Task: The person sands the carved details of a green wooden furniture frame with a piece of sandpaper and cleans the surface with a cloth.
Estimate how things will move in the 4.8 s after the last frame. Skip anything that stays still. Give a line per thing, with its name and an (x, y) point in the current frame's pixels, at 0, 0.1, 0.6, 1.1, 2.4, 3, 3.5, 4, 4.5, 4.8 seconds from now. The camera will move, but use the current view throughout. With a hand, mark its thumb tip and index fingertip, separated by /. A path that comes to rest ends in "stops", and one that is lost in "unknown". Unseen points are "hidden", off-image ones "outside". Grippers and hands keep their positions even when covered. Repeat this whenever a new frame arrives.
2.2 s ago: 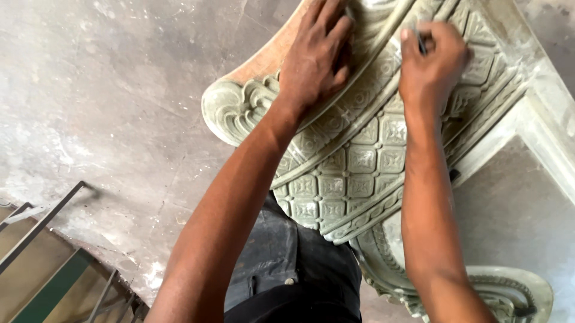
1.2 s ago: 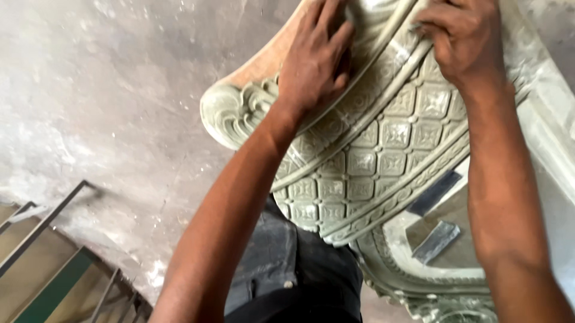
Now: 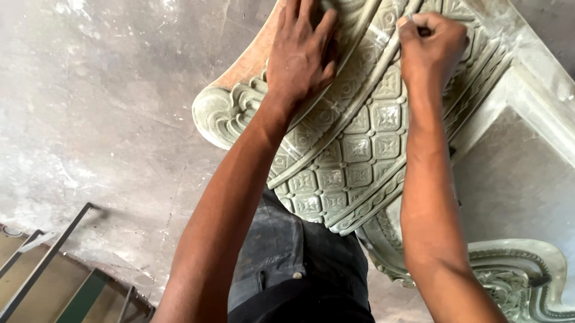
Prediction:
small folded dark gray sandpaper: (420, 29) (418, 29) (414, 43) (392, 60) (386, 65) (368, 71) (363, 68) (369, 47) (357, 42) (349, 36)
left hand: (331, 49)/(330, 17) (332, 57)/(331, 14) (335, 55)/(336, 12) (331, 56)/(332, 17) (331, 41)/(326, 14) (324, 41)/(315, 15) (329, 40)/(320, 16) (326, 38)/(319, 12) (330, 35)/(321, 7) (330, 33)/(319, 6)
right hand: (403, 19)/(402, 26) (402, 20)/(401, 27) (407, 25)/(403, 31) (375, 54)/(388, 48) (371, 53)/(376, 58) (357, 58)/(361, 62) (348, 59)/(357, 54) (356, 40)/(359, 39) (357, 39)/(360, 41) (357, 40)/(359, 34)

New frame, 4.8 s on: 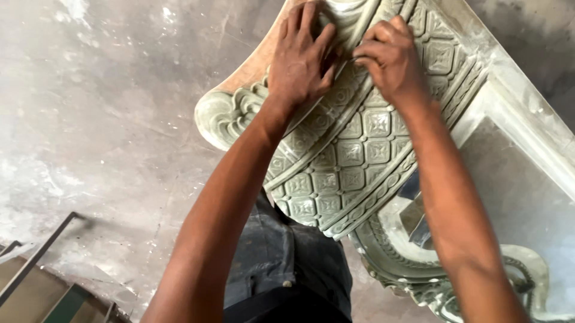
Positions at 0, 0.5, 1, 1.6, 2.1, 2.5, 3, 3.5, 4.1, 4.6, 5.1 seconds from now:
small folded dark gray sandpaper: (358, 59) (384, 121) (386, 186) (378, 197) (354, 206) (350, 204) (355, 192) (369, 175) (387, 172) (376, 150) (386, 135)
left hand: (340, 56)/(332, 31) (343, 87)/(342, 68) (361, 203)/(353, 186) (343, 205)/(344, 192) (334, 195)/(340, 187) (338, 219)/(346, 203) (346, 194)/(347, 159) (361, 173)/(355, 148) (377, 166)/(370, 137) (348, 140)/(349, 114) (324, 108)/(329, 94)
right hand: (364, 63)/(367, 58) (404, 115)/(392, 95) (390, 195)/(394, 175) (395, 208)/(393, 196) (379, 229)/(367, 210) (339, 207)/(352, 193) (342, 196)/(348, 177) (365, 179)/(369, 167) (386, 172)/(381, 159) (369, 150)/(368, 143) (378, 124)/(384, 120)

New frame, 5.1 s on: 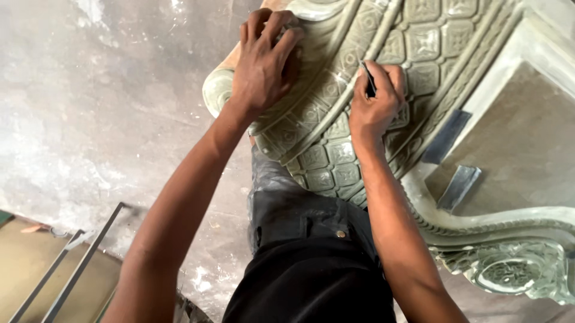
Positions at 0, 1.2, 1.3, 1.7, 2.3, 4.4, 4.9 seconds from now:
small folded dark gray sandpaper: (368, 80) (363, 67) (353, 67) (359, 79) (343, 60) (335, 90) (335, 92)
left hand: (297, 53)/(300, 33) (291, 66)/(298, 26) (291, 63)/(297, 23) (292, 57)/(295, 25) (291, 54)/(294, 25) unknown
right hand: (359, 69)/(364, 63) (358, 65)/(355, 63) (358, 66)/(353, 65) (346, 73)/(347, 67) (337, 56)/(341, 54) (335, 92)/(332, 87) (336, 96)/(330, 89)

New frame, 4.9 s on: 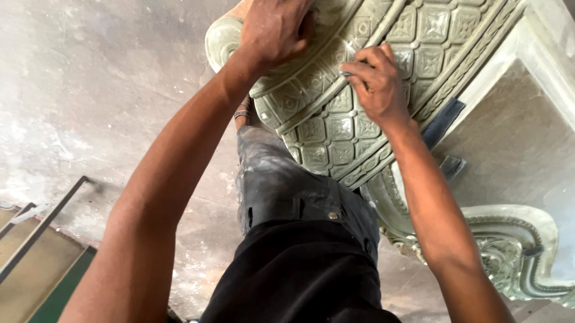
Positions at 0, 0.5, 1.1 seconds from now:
right hand: (346, 78)/(344, 69) (341, 74)/(340, 66) (333, 62)/(337, 55)

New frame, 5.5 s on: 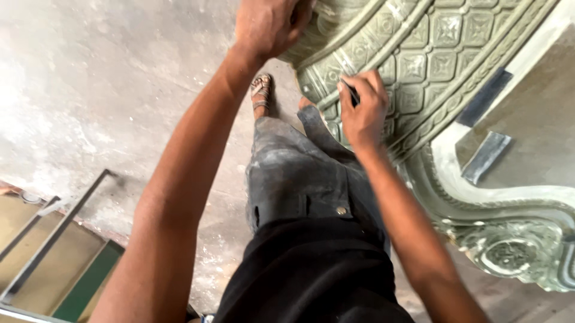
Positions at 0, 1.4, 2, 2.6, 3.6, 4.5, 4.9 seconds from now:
small folded dark gray sandpaper: (350, 92) (329, 74) (329, 73) (345, 69) (370, 69) (374, 101) (374, 105)
right hand: (340, 85)/(344, 80) (327, 71)/(325, 71) (324, 68)/(328, 63) (335, 69)/(343, 60) (368, 66)/(365, 66) (388, 90)/(382, 87) (385, 95)/(378, 88)

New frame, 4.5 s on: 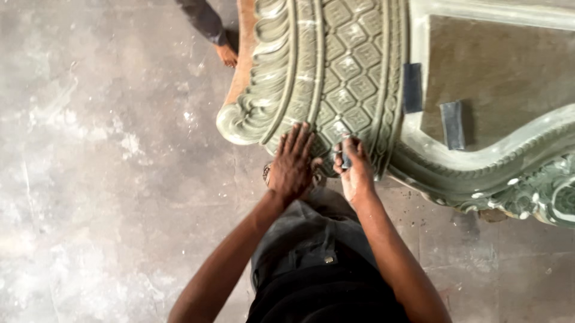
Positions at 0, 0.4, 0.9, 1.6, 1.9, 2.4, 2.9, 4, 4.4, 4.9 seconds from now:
small folded dark gray sandpaper: (346, 153) (348, 155) (352, 149) (345, 152) (334, 154) (324, 156) (330, 161) (379, 166) (386, 172) (364, 182)
left hand: (320, 160)/(310, 132) (310, 97)/(294, 70) (305, 137)/(285, 115) (339, 150)/(338, 148) (328, 151)/(328, 152) (320, 160)/(318, 155) (327, 158)/(322, 157) (389, 122)/(361, 81) (392, 164)/(387, 152) (358, 177)/(359, 169)
right hand: (348, 140)/(345, 139) (349, 145)/(343, 142) (346, 142)/(346, 143) (350, 149)/(348, 147) (341, 160)/(338, 156) (315, 166)/(328, 154) (323, 168)/(329, 162) (377, 172)/(377, 161) (383, 174)/(380, 163) (370, 180)/(362, 175)

